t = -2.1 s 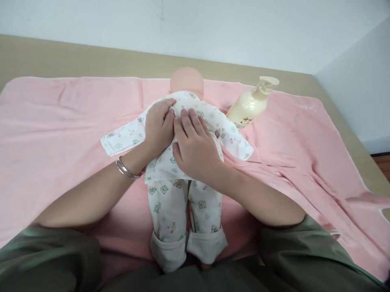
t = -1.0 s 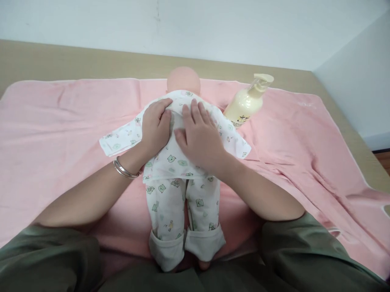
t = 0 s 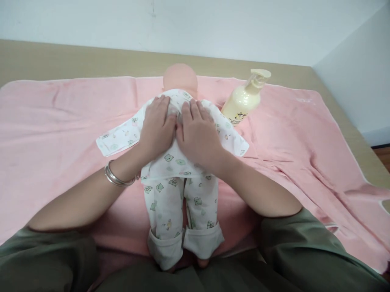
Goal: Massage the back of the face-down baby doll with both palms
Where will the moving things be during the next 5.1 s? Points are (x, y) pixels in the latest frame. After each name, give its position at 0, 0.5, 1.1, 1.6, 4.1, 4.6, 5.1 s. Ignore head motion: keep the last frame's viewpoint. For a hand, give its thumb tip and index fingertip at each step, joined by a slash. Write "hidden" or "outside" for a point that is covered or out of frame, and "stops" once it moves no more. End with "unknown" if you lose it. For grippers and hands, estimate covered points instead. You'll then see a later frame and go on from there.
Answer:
left hand: (172, 112)/(173, 99) (176, 119)/(179, 102) (177, 121)/(178, 101) unknown
right hand: (178, 122)/(183, 102) (182, 113)/(188, 93) (181, 114)/(187, 93) (180, 116)/(180, 98) (183, 113)/(187, 97) (180, 123)/(180, 106) (182, 114)/(187, 95)

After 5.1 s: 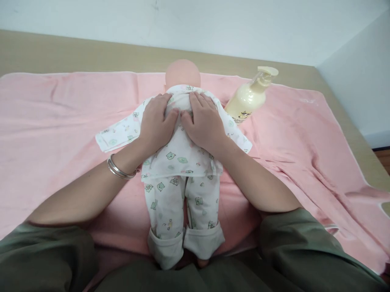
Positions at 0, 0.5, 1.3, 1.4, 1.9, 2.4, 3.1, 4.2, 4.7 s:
left hand: (181, 105)/(176, 95) (178, 113)/(176, 101) (178, 109)/(178, 104) (174, 102)/(176, 109) (178, 113)/(177, 98) (177, 108)/(174, 97) (173, 106)/(173, 96) (172, 107)/(173, 97) (169, 109)/(175, 97)
right hand: (184, 112)/(189, 92) (185, 110)/(190, 90) (183, 112)/(191, 92) (180, 121)/(188, 100) (183, 108)/(191, 91) (180, 116)/(183, 96) (185, 110)/(185, 79) (186, 115)/(178, 100) (198, 103)/(188, 86)

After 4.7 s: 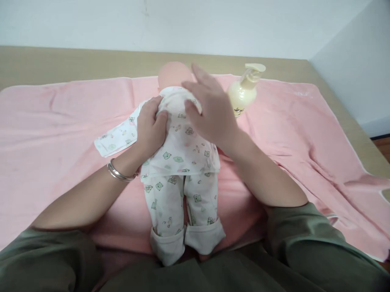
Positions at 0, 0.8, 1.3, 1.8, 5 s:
left hand: (163, 110)/(168, 99) (213, 46)/(255, 65) (192, 45)/(233, 66) (18, 20)/(114, 52) (160, 75)/(176, 73)
right hand: (190, 103)/(180, 87) (239, 53)/(234, 52) (236, 51)/(225, 74) (239, 58)/(230, 74) (161, 105)/(158, 78)

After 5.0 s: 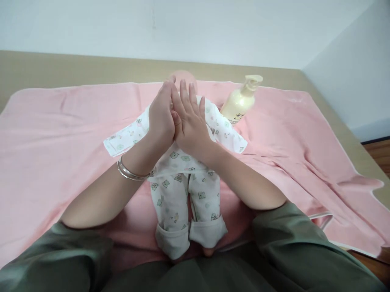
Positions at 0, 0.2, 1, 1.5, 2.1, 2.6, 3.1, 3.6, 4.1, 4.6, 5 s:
right hand: (170, 109)/(167, 85) (173, 109)/(170, 89) (181, 116)/(173, 104) (176, 131)/(170, 112) (178, 127)/(170, 110) (177, 127)/(170, 110) (182, 124)/(188, 107) (183, 116)/(184, 100) (184, 116)/(185, 99) (181, 120)/(186, 104) (182, 115)/(182, 97)

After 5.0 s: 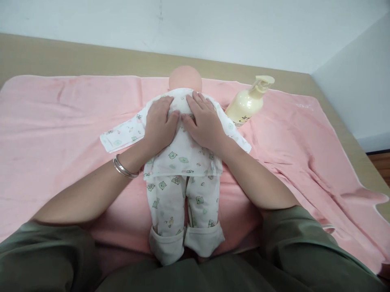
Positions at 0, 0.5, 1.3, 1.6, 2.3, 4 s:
left hand: (176, 109)/(177, 97) (182, 118)/(181, 100) (181, 114)/(179, 101) (178, 112)/(177, 101) (177, 110)/(179, 103) unknown
right hand: (184, 114)/(186, 95) (184, 116)/(185, 95) (185, 117)/(187, 98) (185, 120)/(182, 101) stops

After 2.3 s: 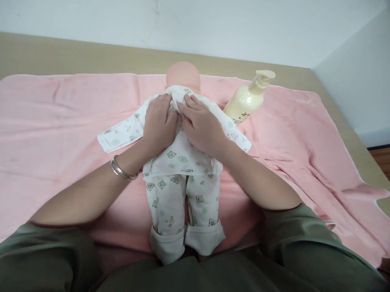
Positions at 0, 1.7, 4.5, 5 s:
right hand: (184, 118)/(176, 101) (183, 118)/(178, 100) outside (245, 59)/(240, 68)

